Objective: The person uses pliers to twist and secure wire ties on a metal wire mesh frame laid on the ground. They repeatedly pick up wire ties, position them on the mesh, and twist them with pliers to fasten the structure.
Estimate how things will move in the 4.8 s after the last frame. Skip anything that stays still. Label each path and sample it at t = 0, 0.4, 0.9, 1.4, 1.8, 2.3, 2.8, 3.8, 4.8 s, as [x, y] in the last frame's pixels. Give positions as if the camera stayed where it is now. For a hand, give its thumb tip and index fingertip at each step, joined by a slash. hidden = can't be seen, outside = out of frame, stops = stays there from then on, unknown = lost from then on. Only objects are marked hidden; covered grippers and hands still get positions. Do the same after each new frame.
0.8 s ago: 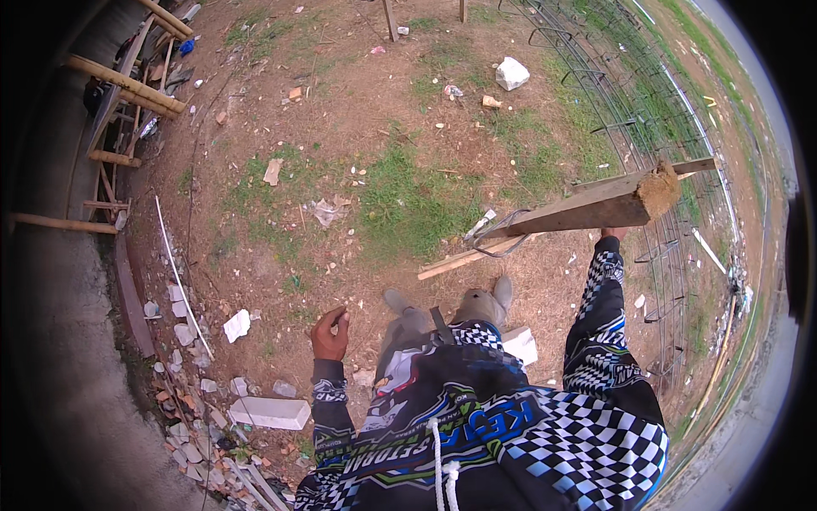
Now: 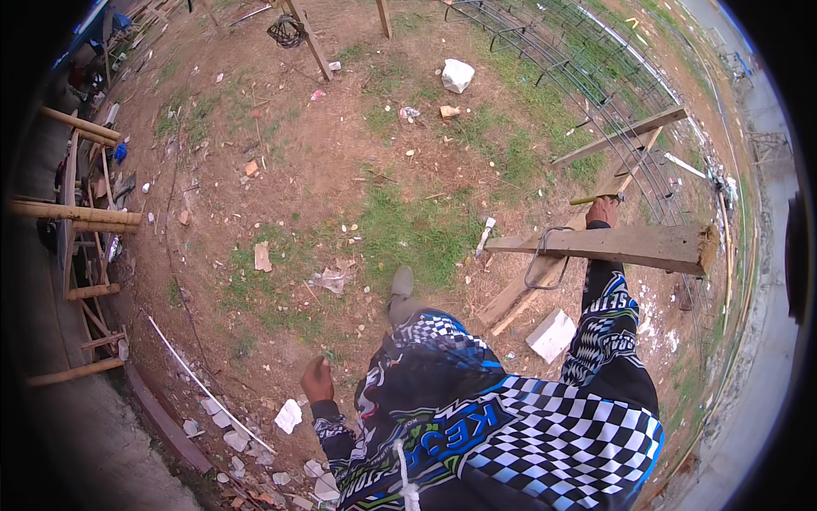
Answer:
hammer with yellow handle: [596, 198] [598, 191] [597, 185] [598, 187] [584, 210] [595, 201] [595, 201] [595, 201] hidden
left hand: [323, 366]/[321, 362] [300, 307]/[300, 305] [333, 156]/[333, 159] [568, 186]/[573, 188] [570, 218]/[571, 221] [644, 137]/[633, 142] [617, 31]/[611, 33] [543, 52]/[543, 59] outside
right hand: [590, 204]/[590, 198] [600, 213]/[607, 208] [608, 320]/[591, 311] [559, 195]/[575, 208] [577, 220]/[593, 234] [577, 223]/[586, 240] [599, 151]/[600, 164] [603, 48]/[617, 51] [668, 152]/[671, 152]

